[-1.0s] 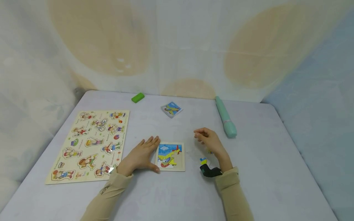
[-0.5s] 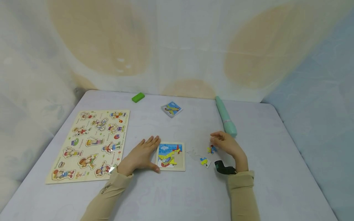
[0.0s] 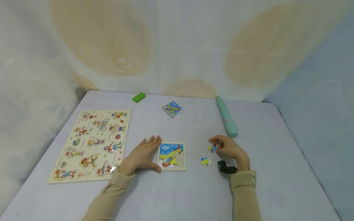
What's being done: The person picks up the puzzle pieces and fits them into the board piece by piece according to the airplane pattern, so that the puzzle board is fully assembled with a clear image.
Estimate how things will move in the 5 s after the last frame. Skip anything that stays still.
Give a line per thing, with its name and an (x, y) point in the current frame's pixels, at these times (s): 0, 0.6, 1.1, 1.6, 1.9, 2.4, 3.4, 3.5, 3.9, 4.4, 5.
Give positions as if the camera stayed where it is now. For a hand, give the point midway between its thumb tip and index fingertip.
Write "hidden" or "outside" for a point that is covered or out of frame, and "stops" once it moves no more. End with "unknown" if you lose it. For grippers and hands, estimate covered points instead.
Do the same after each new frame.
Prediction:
blue and yellow jigsaw piece: (213, 149) (190, 148) (181, 154) stops
yellow, blue and white jigsaw piece: (206, 162) (206, 162) (206, 162) (206, 162) (206, 162) (206, 162) (204, 161) (204, 160) (201, 149) (204, 147) (191, 143)
right hand: (214, 146) (193, 145) (183, 151) (181, 152) (182, 152) (192, 147) (205, 162) (206, 162) (202, 152) (201, 148) (191, 145)

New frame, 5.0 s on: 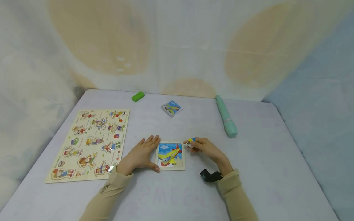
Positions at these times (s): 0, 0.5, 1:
yellow, blue and white jigsaw piece: (190, 143) (180, 158) (177, 161)
right hand: (190, 145) (181, 156) (176, 160)

